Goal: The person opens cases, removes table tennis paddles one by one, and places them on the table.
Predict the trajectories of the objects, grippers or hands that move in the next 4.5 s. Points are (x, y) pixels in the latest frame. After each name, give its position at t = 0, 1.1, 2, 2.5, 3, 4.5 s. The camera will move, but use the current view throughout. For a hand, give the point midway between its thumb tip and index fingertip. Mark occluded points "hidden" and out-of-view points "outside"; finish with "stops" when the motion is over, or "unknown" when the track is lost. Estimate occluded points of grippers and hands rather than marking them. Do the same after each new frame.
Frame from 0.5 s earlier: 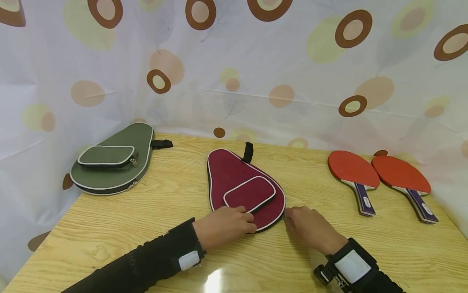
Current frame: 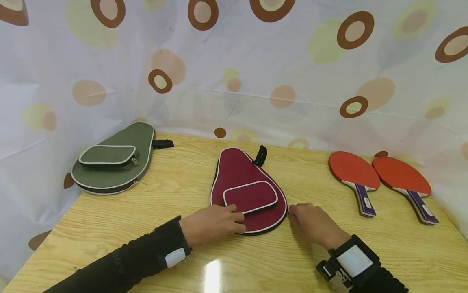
maroon paddle case: (246, 190) (245, 191) (243, 193) (244, 192) (246, 187) (234, 177)
left hand: (243, 227) (256, 221) (250, 214) (250, 216) (250, 211) (249, 199)
right hand: (294, 216) (289, 221) (283, 217) (262, 218) (262, 212) (276, 204)

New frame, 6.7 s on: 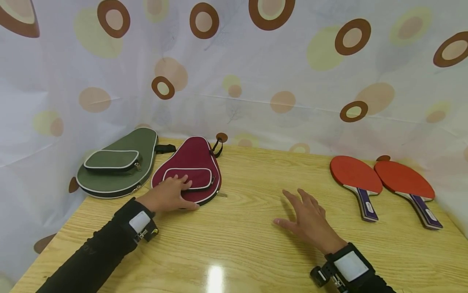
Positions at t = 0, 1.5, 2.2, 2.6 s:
green paddle case: (121, 163) hidden (122, 154) (141, 150)

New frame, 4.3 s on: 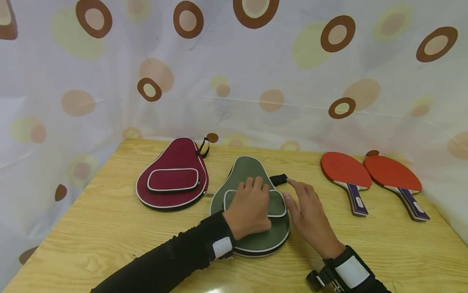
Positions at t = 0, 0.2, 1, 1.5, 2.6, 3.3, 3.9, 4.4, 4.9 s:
maroon paddle case: (174, 174) (174, 174) (165, 172) (142, 171) (120, 170) (116, 171) stops
left hand: (268, 200) (268, 198) (207, 183) (184, 180) (167, 176) (241, 241) (242, 244) (234, 237) (225, 223)
right hand: (287, 186) (274, 191) (258, 207) (258, 207) (259, 207) (258, 206) (260, 206) (260, 208) (265, 213)

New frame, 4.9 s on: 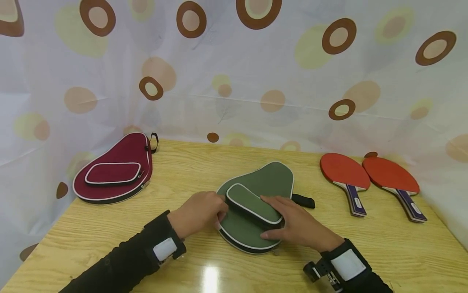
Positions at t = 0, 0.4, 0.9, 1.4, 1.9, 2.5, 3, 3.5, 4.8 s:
green paddle case: (256, 205) (256, 205) (254, 203) (256, 203) (256, 203) (260, 205) (261, 204) (261, 202) (257, 193)
left hand: (225, 222) (226, 222) (242, 226) (239, 216) (236, 211) (233, 206) (232, 202) (232, 200) (227, 222)
right hand: (265, 212) (267, 214) (263, 213) (258, 213) (253, 212) (247, 215) (244, 212) (244, 199) (244, 190)

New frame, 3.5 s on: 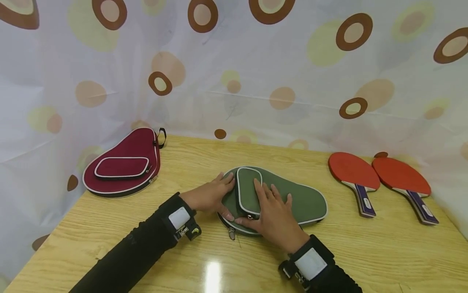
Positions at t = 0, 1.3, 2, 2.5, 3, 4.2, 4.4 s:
green paddle case: (268, 200) (265, 191) stops
left hand: (240, 197) (235, 219) (228, 215) (226, 211) (222, 203) (226, 208) (227, 207)

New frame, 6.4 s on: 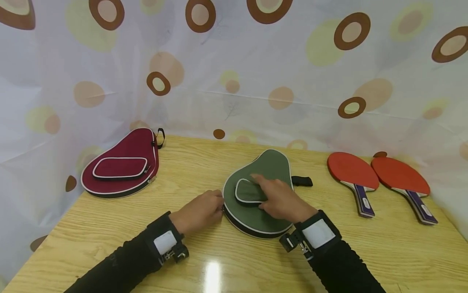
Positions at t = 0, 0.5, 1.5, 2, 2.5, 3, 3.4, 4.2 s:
left hand: (230, 207) (230, 208) (235, 210) (233, 210) (236, 220) (242, 224) (240, 196) (237, 194)
right hand: (260, 190) (266, 193) (254, 192) (258, 200) (262, 201) (266, 190) (266, 190) (277, 181)

